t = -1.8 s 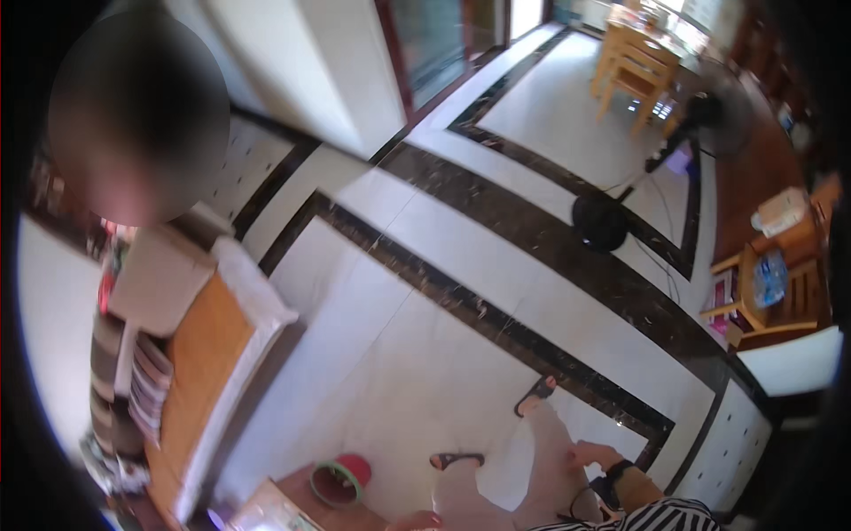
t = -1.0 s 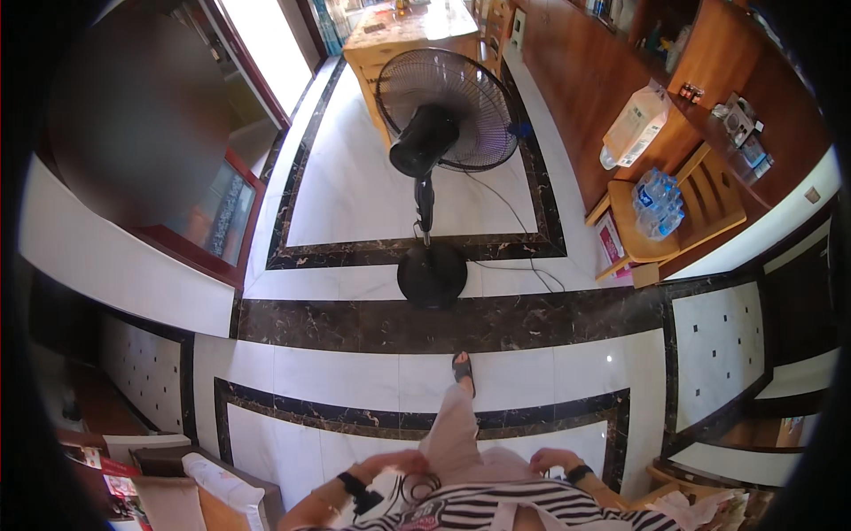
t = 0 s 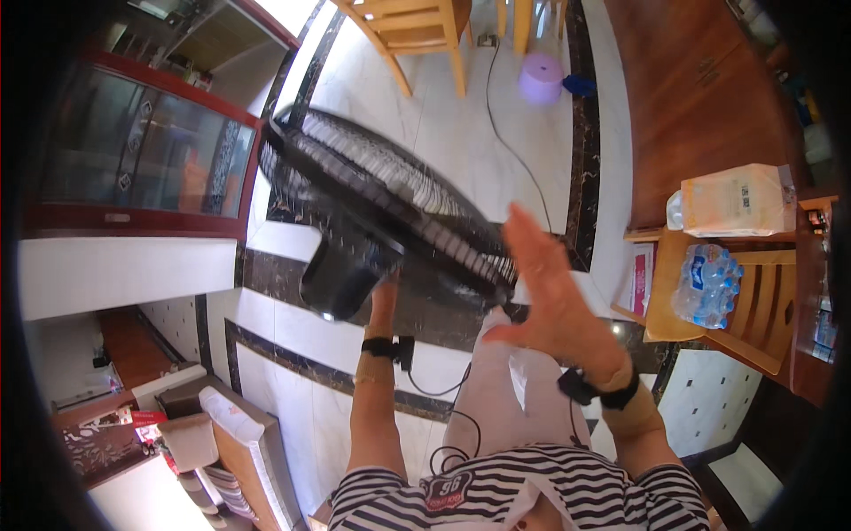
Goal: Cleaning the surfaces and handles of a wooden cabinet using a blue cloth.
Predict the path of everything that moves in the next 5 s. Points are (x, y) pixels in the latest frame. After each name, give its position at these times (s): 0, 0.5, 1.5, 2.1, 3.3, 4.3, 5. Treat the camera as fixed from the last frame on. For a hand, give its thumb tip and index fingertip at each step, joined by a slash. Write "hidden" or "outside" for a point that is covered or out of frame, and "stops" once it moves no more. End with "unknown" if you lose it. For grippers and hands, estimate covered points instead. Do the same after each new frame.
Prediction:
black pedestal fan: (379, 226) (360, 218) (442, 86) (462, 91) (461, 146) hidden hidden
left hand: (395, 274)/(387, 266) (391, 283)/(388, 273) (465, 159)/(459, 150) (505, 155)/(497, 151) (569, 138)/(565, 142) (534, 7)/(536, 11) outside
right hand: (489, 332)/(500, 229) (459, 288)/(464, 185) (543, 112)/(546, 22) (605, 80)/(576, 33) (646, 83)/(638, 87) (631, 76)/(631, 79) (609, 74)/(603, 75)

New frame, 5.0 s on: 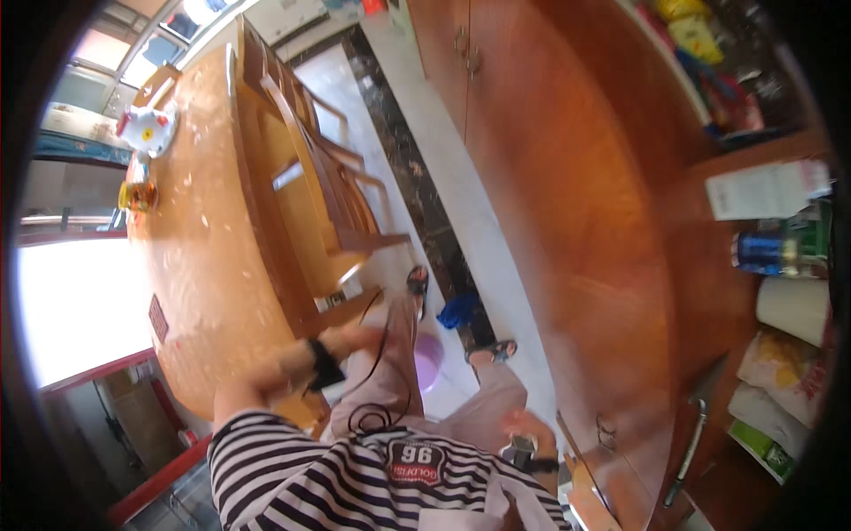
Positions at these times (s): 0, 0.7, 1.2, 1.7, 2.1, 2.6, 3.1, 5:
blue cloth: (457, 312) (457, 312) (469, 316) (494, 293) (491, 306) (518, 307) (595, 291) (495, 121)
left hand: (398, 352)/(401, 345) (474, 312)/(475, 304) (471, 310)/(473, 306) (506, 286)/(509, 273) (501, 334)/(511, 330) (540, 301)/(542, 299) (601, 251)/(611, 250) (507, 137)/(506, 121)
right hand: (510, 430)/(504, 426) (493, 316)/(492, 317) (499, 309)/(503, 301) (501, 306)/(507, 294) (498, 334)/(495, 337) (540, 307)/(532, 293) (620, 261)/(628, 252) (505, 136)/(503, 126)

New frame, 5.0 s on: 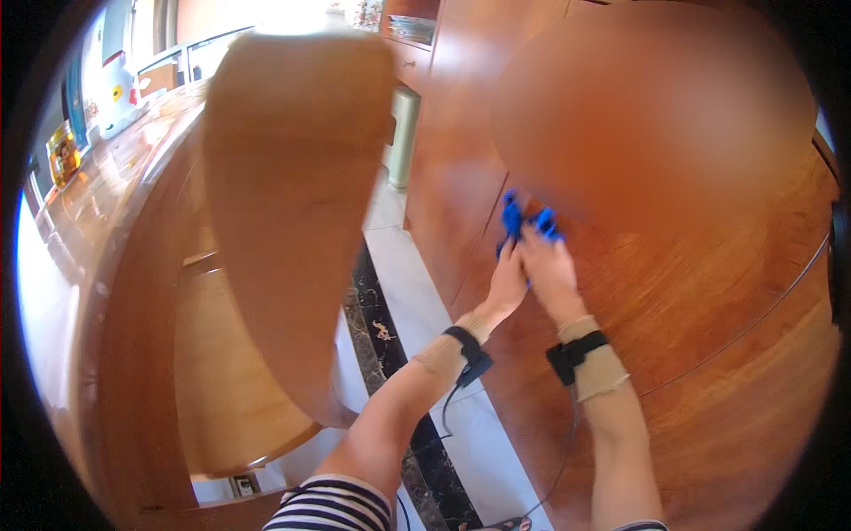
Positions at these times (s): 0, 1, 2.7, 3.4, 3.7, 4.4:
blue cloth: (528, 223) (536, 344) (629, 344) (556, 406) (602, 264) (555, 244)
left hand: (527, 260)/(525, 238) (537, 362)/(530, 342) (618, 384)/(621, 364) (559, 423)/(552, 401) (587, 306)/(580, 270) (538, 275)/(536, 248)
right hand: (526, 257)/(523, 244) (533, 356)/(540, 336) (622, 386)/(627, 368) (561, 421)/(565, 398) (586, 311)/(593, 286) (544, 280)/(546, 260)

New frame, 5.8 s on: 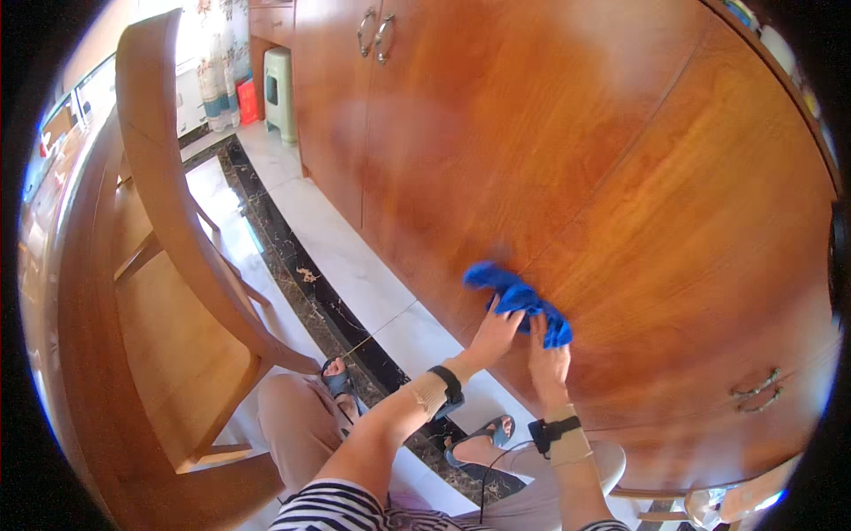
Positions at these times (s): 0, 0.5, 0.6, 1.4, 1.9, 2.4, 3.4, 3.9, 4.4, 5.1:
blue cloth: (520, 299) (701, 137) (638, 200) (573, 329) (807, 209) (751, 146) (742, 133) (755, 123) (678, 206) (690, 205)
left hand: (523, 315)/(532, 294) (659, 161)/(681, 128) (611, 228)/(628, 200) (563, 332)/(581, 310) (776, 223)/(797, 197) (716, 153)/(721, 143) (736, 143)/(751, 128) (737, 132)/(752, 120) (639, 206)/(658, 147) (661, 203)/(666, 161)
right hand: (543, 329)/(545, 307) (666, 198)/(687, 163) (615, 256)/(632, 226) (560, 348)/(581, 324) (765, 242)/(790, 223) (720, 190)/(740, 167) (711, 173)/(735, 147) (720, 168)/(745, 142) (699, 239)/(706, 214) (708, 226)/(723, 206)

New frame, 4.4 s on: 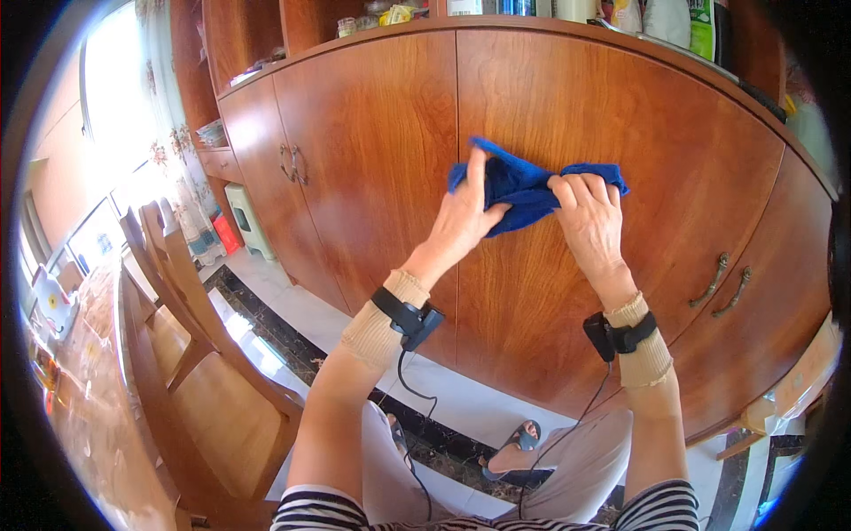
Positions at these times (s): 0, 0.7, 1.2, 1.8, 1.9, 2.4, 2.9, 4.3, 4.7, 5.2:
blue cloth: (529, 189) (535, 182) (546, 266) (489, 302) (483, 317) (495, 305) (509, 320) (487, 368) (485, 364) (534, 337)
left hand: (504, 206)/(491, 156) (512, 194)/(502, 162) (516, 243)/(500, 211) (488, 247)/(505, 249) (483, 248)/(501, 250) (461, 248)/(477, 252) (412, 250)/(414, 246) (503, 341)/(495, 328) (470, 330)/(490, 311) (520, 374)/(509, 322)
right hand: (561, 201)/(553, 180) (562, 187)/(560, 164) (557, 177)/(558, 170) (552, 258)/(566, 261) (543, 280)/(563, 286) (545, 312)/(529, 315) (596, 310)/(613, 288) (528, 321)/(499, 333) (508, 355)/(512, 342) (534, 312)/(535, 316)

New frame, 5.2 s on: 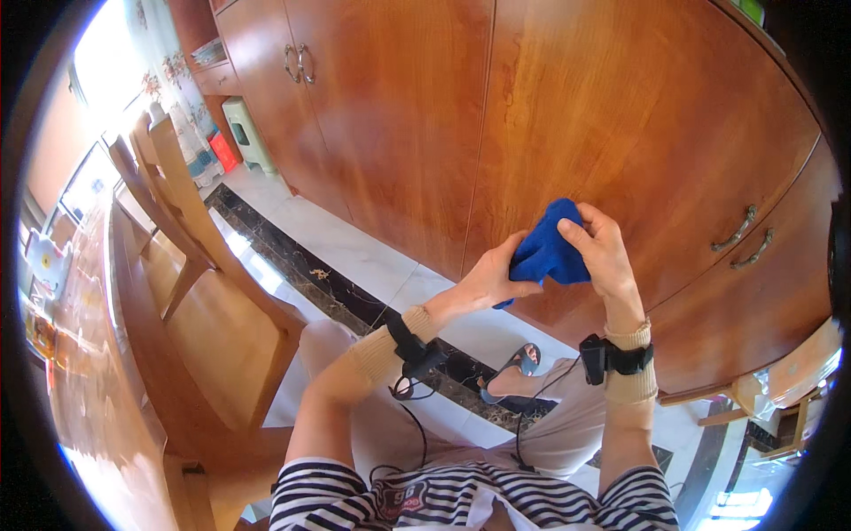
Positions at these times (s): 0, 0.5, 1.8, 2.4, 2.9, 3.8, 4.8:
blue cloth: (552, 248) (531, 238) outside (566, 28) outside outside outside
left hand: (534, 287)/(525, 230) (516, 233)/(530, 204) (548, 21)/outside (545, 47)/(569, 5) (544, 24)/outside (535, 18)/outside outside
right hand: (556, 219)/(555, 224) (529, 252)/(544, 189) (588, 21)/outside (593, 39)/(583, 9) (593, 12)/outside (589, 16)/outside (606, 5)/outside

